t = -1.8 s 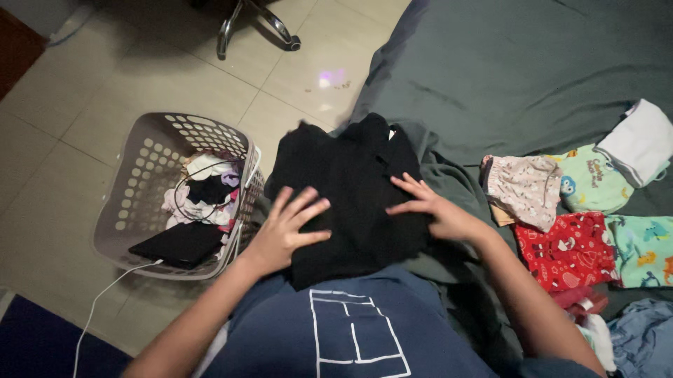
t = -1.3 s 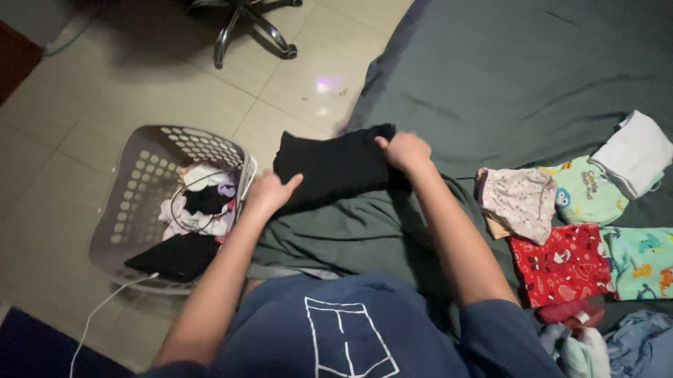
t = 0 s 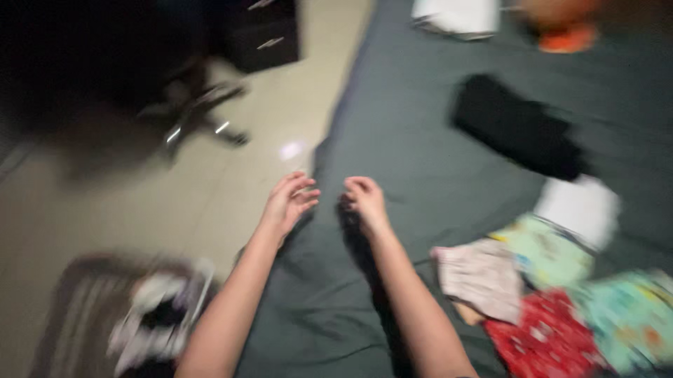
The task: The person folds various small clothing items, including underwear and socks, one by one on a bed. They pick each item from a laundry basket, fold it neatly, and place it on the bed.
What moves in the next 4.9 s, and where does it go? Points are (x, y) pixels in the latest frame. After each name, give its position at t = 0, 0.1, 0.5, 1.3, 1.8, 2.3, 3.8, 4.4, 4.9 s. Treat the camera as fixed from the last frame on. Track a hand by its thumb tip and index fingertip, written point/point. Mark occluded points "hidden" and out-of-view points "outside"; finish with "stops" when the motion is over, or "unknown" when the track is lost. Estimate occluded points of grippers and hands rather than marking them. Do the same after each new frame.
black leggings: (165, 312) (165, 312) (165, 312) (168, 325) (151, 311) (66, 343) (269, 308) (264, 306) (266, 314)
left hand: (298, 181)/(300, 174) (223, 227)/(227, 225) (186, 334)/(180, 338) (179, 328)/(167, 337) (156, 335)/(146, 333) outside outside (227, 336)/(224, 340) (223, 348)/(235, 339)
right hand: (350, 182)/(350, 182) (269, 214)/(264, 216) (182, 304)/(175, 308) (202, 312)/(202, 306) (179, 322)/(170, 315) (138, 301)/(128, 289) (286, 265)/(295, 254) (269, 253)/(274, 247) (300, 270)/(311, 260)

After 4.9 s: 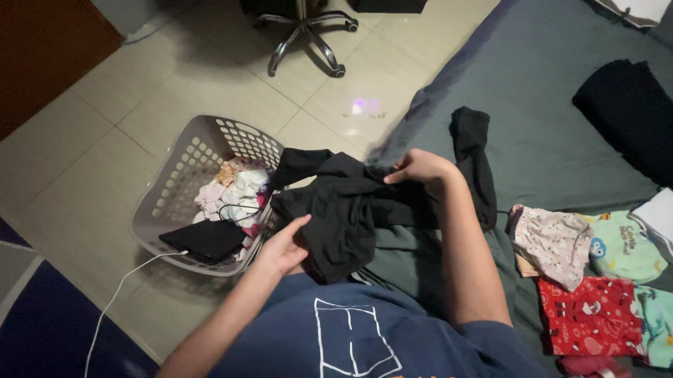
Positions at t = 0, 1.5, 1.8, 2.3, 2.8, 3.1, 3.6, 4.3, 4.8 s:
black leggings: (352, 205) (251, 116) (211, 129) (280, 174) (287, 142) (333, 134) (425, 234) (435, 208) (446, 204)
left hand: (307, 222)/(315, 221) (106, 7)/outside (78, 118)/outside (207, 140)/(195, 146) (191, 87)/(172, 88) (228, 64)/(217, 59) (314, 141)/(306, 135) (456, 251)/(495, 225) (474, 241)/(500, 222)
right hand: (390, 180)/(400, 177) (273, 106)/(262, 93) (293, 118)/(282, 101) (340, 166)/(338, 156) (355, 147)/(357, 134) (450, 153)/(452, 158) (583, 302)/(580, 284) (569, 279)/(571, 273) outside

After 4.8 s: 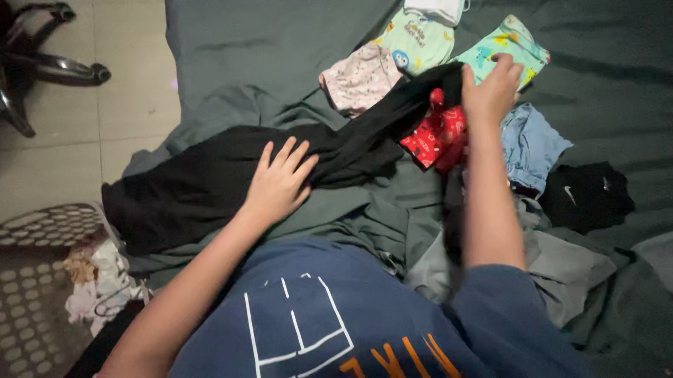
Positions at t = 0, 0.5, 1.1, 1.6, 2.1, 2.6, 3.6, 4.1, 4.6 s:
black leggings: (268, 173) (272, 172) (284, 166) (296, 163) (305, 165) (303, 169) (309, 163) (257, 173) (258, 187)
left hand: (309, 189)/(314, 158) (323, 166)/(326, 149) (343, 187)/(349, 171) (363, 187)/(380, 167) (368, 189)/(388, 167) (368, 171)/(376, 152) (349, 190)/(348, 180) (286, 150)/(305, 152) (275, 174)/(279, 165)
right hand: (467, 73)/(490, 65) (403, 159)/(400, 151) (456, 161)/(471, 143) (444, 175)/(443, 162) (518, 117)/(526, 110) (425, 98)/(450, 95) (477, 134)/(484, 126) (380, 139)/(387, 116) (325, 189)/(322, 176)

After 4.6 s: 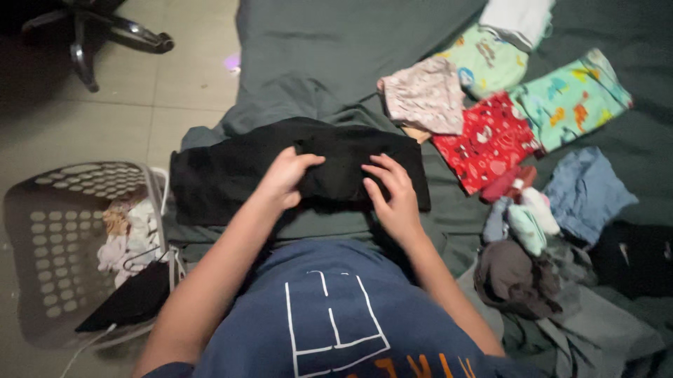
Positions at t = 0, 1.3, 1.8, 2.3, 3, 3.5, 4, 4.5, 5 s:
black leggings: (305, 168) (238, 207) (235, 191) (229, 191) (310, 137) (597, 168) outside (619, 207) hidden
left hand: (323, 158)/(327, 150) (332, 255)/(316, 201) (265, 205)/(289, 198) (258, 251)/(269, 255) (281, 166)/(286, 146) (469, 175)/(483, 162) (667, 193)/(668, 141) (293, 130)/(288, 112) (157, 259)/(153, 258)
right hand: (370, 181)/(369, 168) (320, 165)/(325, 150) (281, 178)/(278, 153) (284, 183)/(306, 185) (368, 143)/(362, 126) (554, 193)/(574, 151) outside (331, 124)/(324, 108) (180, 231)/(177, 231)

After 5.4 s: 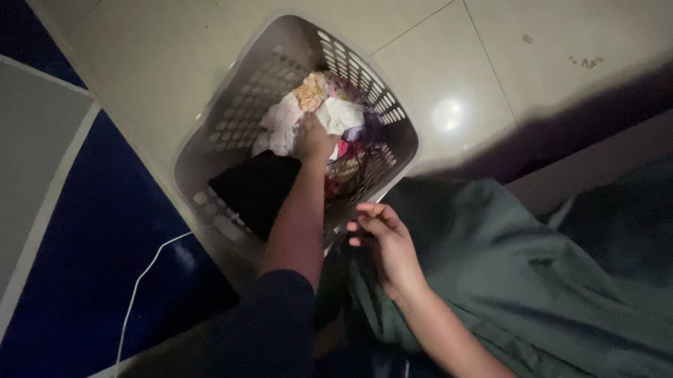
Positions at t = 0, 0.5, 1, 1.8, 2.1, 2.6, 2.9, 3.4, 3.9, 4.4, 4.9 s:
white sock: (336, 118) (336, 118) (336, 118) (319, 111) (388, 252) outside outside outside outside outside outside
white sock: (348, 111) (348, 111) (348, 111) (337, 106) (400, 189) outside outside outside outside outside outside
left hand: (338, 133)/(312, 110) (317, 158)/(312, 151) (303, 135)/(296, 134) (306, 108)/(300, 105) (349, 184)/(369, 173) (520, 370)/(548, 328) outside outside outside (564, 353)/(596, 355) outside
right hand: (365, 218)/(359, 209) (368, 215)/(366, 209) (368, 219)/(365, 213) (374, 208)/(372, 207) (429, 172)/(389, 168) outside outside outside outside outside outside

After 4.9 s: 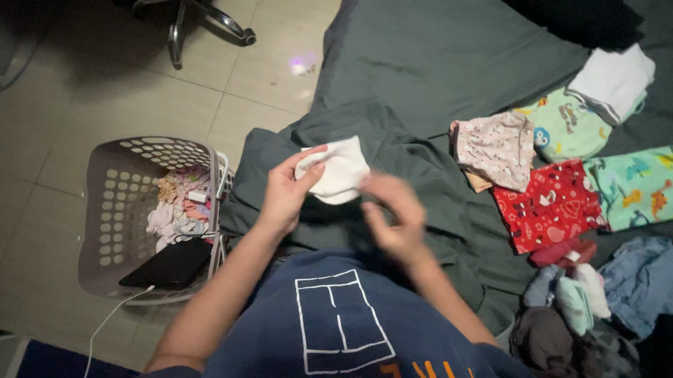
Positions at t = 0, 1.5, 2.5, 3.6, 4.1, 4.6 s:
white sock: (336, 171) (359, 203) (373, 219) (369, 167) (520, 182) outside
white sock: (342, 166) (359, 203) (373, 219) (368, 167) (512, 181) outside
left hand: (324, 163)/(329, 145) (346, 219)/(357, 193) (353, 233)/(365, 212) (372, 182)/(363, 156) (501, 181)/(519, 199) outside
right hand: (365, 201)/(362, 182) (371, 216)/(388, 206) (369, 232)/(375, 210) (363, 187)/(377, 177) (507, 213)/(522, 202) outside

